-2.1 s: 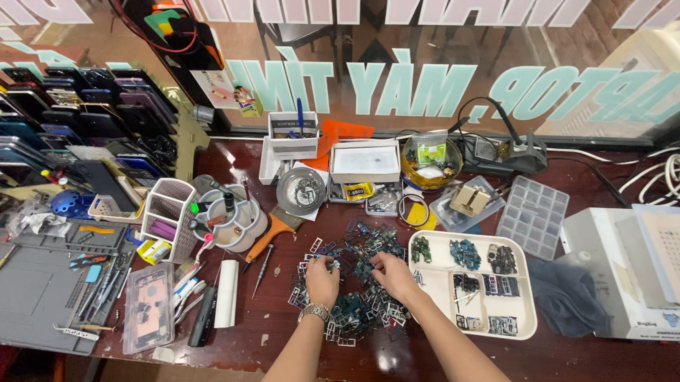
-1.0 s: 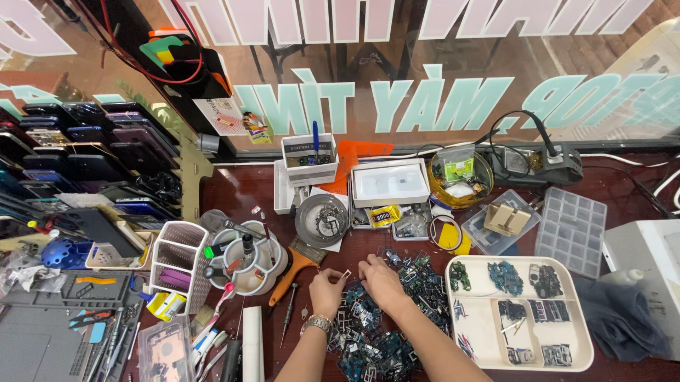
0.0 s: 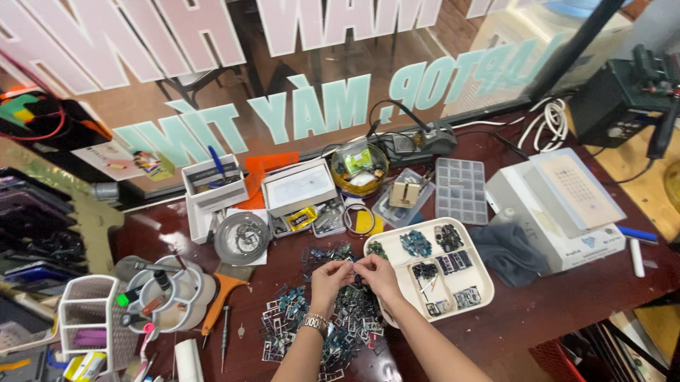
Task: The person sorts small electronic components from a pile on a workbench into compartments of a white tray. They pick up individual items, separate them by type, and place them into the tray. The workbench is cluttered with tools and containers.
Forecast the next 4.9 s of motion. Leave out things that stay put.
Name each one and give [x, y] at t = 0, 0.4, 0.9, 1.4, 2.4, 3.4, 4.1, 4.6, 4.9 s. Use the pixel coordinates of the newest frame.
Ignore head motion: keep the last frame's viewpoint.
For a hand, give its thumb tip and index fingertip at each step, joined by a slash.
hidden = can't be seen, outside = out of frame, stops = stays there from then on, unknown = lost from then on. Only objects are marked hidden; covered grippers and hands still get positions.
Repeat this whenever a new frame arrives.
silver SIM card tray: [353, 265] [412, 264] [466, 249] [467, 249] hidden hidden hidden hidden hidden
small blue circuit board: hidden hidden hidden hidden hidden [334, 288] [410, 249] [412, 246] [403, 243]
left hand: [347, 264]/[350, 264] [413, 267]/[411, 269] [458, 270]/[460, 257] [458, 265]/[463, 250] [346, 287]/[345, 283] [331, 293]/[332, 290] [398, 255]/[394, 249] [406, 256]/[407, 245] [401, 251]/[400, 241]
right hand: [355, 266]/[357, 268] [415, 269]/[416, 267] [472, 251]/[474, 244] [476, 255]/[473, 249] [374, 281]/[374, 276] [340, 295]/[339, 291] [416, 250]/[418, 249] [416, 244]/[421, 240] [407, 245]/[411, 243]

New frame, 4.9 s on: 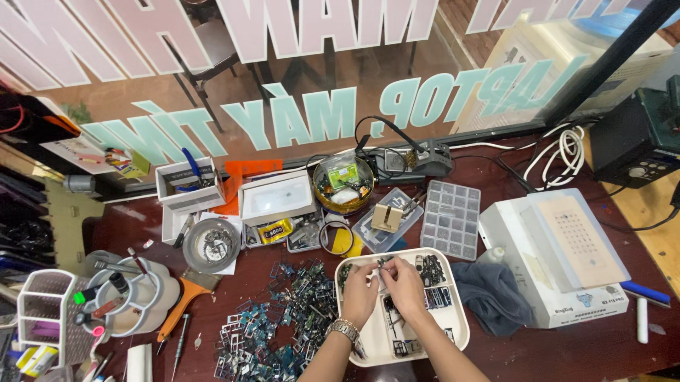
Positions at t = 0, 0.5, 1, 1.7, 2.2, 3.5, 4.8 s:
small dark flex connector: hidden hidden hidden [314, 312] [300, 320] [303, 319] [391, 304]
left hand: [374, 278]/[376, 266] [291, 313]/[292, 307] [293, 318]/[295, 313] [306, 315]/[309, 313] [294, 324]/[293, 320] [293, 314]/[295, 306] [362, 309]/[369, 306]
right hand: [382, 272]/[388, 270] [328, 316]/[323, 308] [313, 320]/[317, 315] [325, 311]/[323, 304] [311, 333]/[311, 323] [312, 314]/[311, 313] [394, 303]/[394, 302]

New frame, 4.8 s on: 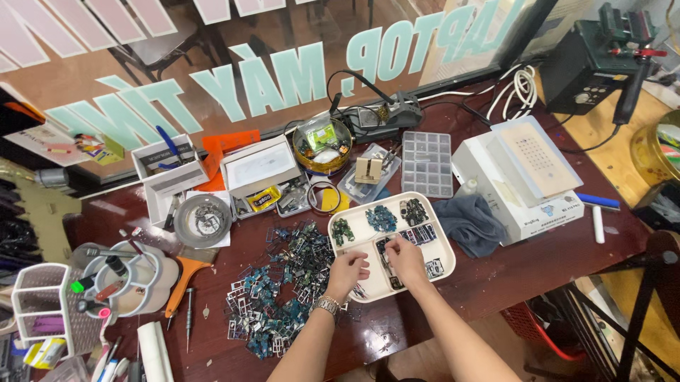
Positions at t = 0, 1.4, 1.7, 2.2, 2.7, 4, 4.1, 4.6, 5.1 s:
left hand: [360, 260]/[366, 257] [311, 304]/[295, 283] [289, 286]/[289, 280] [284, 285]/[279, 280] [269, 290]/[269, 286] [276, 276]/[271, 271] [278, 278]/[275, 273] [297, 287]/[298, 280] [292, 283]/[290, 279]
right hand: [389, 249]/[388, 249] [321, 299]/[323, 271] [307, 287]/[313, 275] [322, 280]/[319, 271] [291, 301]/[282, 290] [313, 265]/[312, 261] [317, 270]/[316, 261] [314, 269]/[317, 265] [312, 281]/[307, 273]

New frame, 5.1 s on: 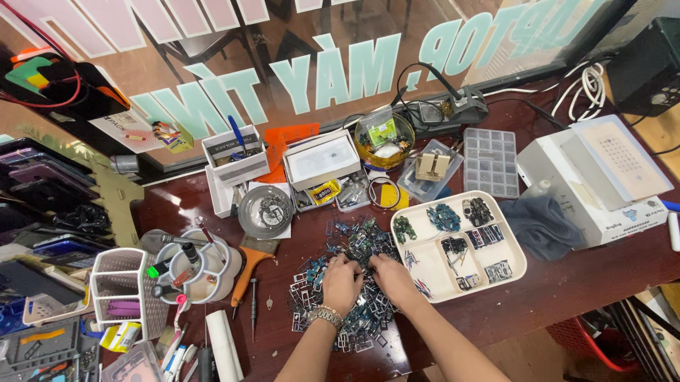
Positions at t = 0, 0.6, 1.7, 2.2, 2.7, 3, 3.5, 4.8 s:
thin phone side button: hidden [371, 257] [396, 257] [411, 250] [407, 246] [420, 257] [416, 251] hidden
left hand: [359, 276]/[357, 272] [368, 257]/[370, 256] [388, 257]/[392, 254] [409, 249]/[410, 251] [407, 250]/[405, 249] [422, 259]/[420, 258] [371, 249]/[373, 251] [368, 260]/[371, 258]
right hand: [377, 275]/[372, 267] [374, 262]/[372, 262] [403, 253]/[397, 255] [413, 255]/[411, 255] [414, 252]/[411, 249] [424, 267]/[425, 260] [421, 253]/[421, 254] [373, 263]/[374, 265]

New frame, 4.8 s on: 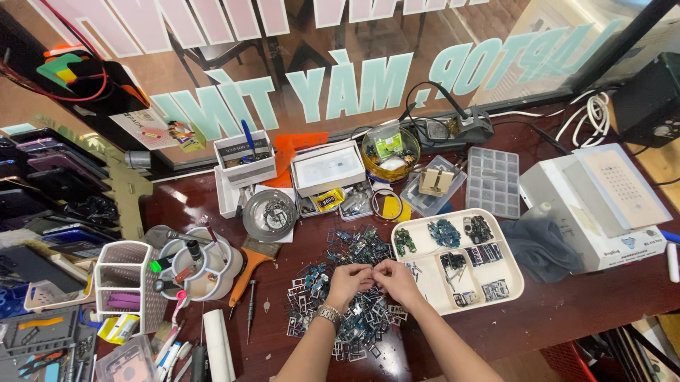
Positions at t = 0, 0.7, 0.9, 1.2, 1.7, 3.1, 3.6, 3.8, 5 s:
thin phone side button: [373, 272] [404, 264] [417, 266] hidden hidden hidden hidden hidden hidden
gray SIM card tray: hidden hidden hidden hidden hidden [383, 253] [386, 249] [391, 250] [503, 277]
left hand: [369, 269]/[372, 268] [391, 261]/[393, 260] [381, 261]/[382, 262] [371, 275]/[373, 274] [367, 274]/[371, 275] [374, 256]/[372, 245] [385, 260]/[383, 242] [389, 257]/[382, 234] [492, 279]/[497, 278]
right hand: [373, 273]/[374, 274] [408, 261]/[408, 264] [422, 265]/[427, 263] [398, 272]/[399, 269] [388, 279]/[390, 278] [396, 251]/[394, 254] [395, 257]/[394, 255] [398, 257]/[397, 255] [515, 278]/[510, 274]

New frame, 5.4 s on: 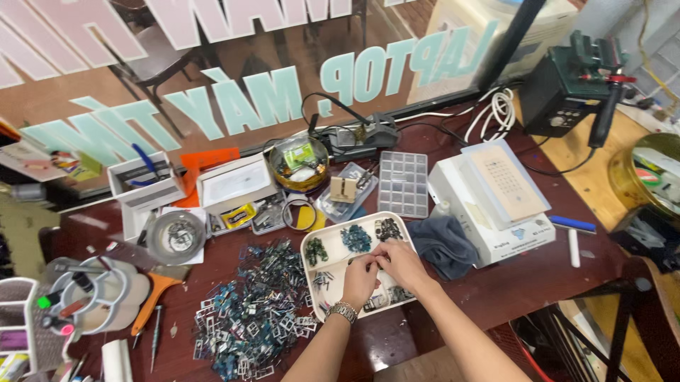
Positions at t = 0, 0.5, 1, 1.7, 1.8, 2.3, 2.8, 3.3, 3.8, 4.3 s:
dark SIM card tray: hidden hidden hidden [278, 274] [277, 273] [307, 263] [371, 269] [382, 272] [384, 261] [376, 255]
left hand: [375, 263]/[380, 263] [278, 283]/[280, 281] [261, 294]/[263, 292] [268, 274]/[271, 271] [268, 274]/[272, 271] [301, 267]/[302, 264] [363, 274]/[363, 272] [376, 275]/[372, 269] [377, 272]/[380, 261] [368, 270]/[371, 253]
right hand: [378, 260]/[378, 256] [303, 282]/[302, 277] [279, 296]/[278, 285] [285, 276]/[283, 274] [285, 275]/[284, 272] [305, 270]/[305, 262] [386, 271]/[385, 267] [397, 278]/[399, 273] [394, 263]/[397, 258] [383, 253]/[386, 250]

